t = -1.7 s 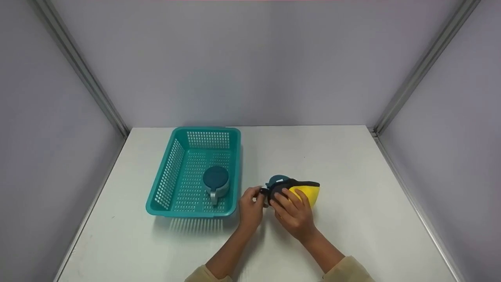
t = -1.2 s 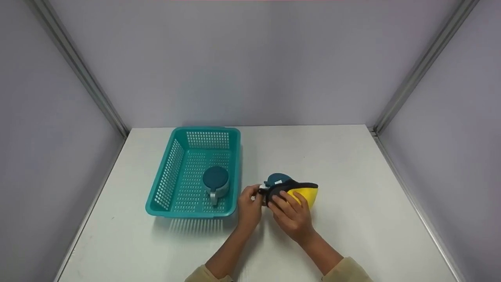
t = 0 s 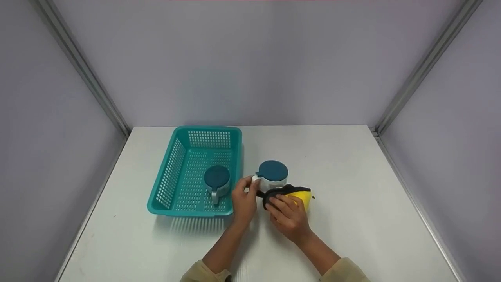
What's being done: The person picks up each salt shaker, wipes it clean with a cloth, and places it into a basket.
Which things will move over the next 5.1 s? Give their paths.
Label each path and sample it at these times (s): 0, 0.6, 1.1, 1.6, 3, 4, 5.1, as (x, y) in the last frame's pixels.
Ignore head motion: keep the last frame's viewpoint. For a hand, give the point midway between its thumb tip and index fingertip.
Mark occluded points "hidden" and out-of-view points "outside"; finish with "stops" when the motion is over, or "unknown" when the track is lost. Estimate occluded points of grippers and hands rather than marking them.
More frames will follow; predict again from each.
right hand: (266, 207) (270, 204) (271, 201) (270, 199) (273, 194) (281, 194) (272, 198)

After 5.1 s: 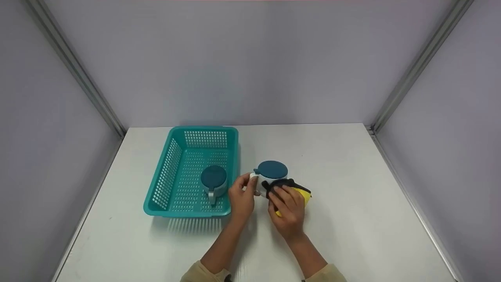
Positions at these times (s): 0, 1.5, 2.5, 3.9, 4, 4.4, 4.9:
clear salt shaker with blue lid: (269, 177) (266, 181) (257, 179) (225, 171) (220, 170) (202, 167) (185, 168)
yellow and black cloth: (290, 193) (296, 196) (305, 204) (308, 207) stops
left hand: (254, 176) (248, 176) (238, 175) (205, 171) (201, 171) (183, 171) (169, 171)
right hand: (269, 197) (281, 193) (289, 192) stops

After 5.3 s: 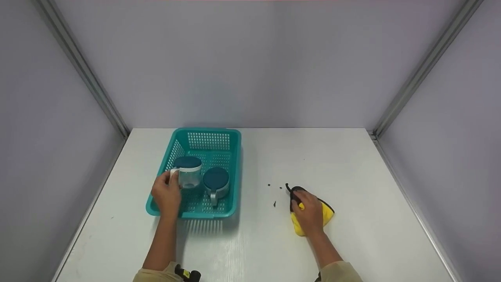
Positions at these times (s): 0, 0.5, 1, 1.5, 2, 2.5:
left hand: (172, 171) (175, 173) (178, 174) (179, 185) (180, 191) (181, 193)

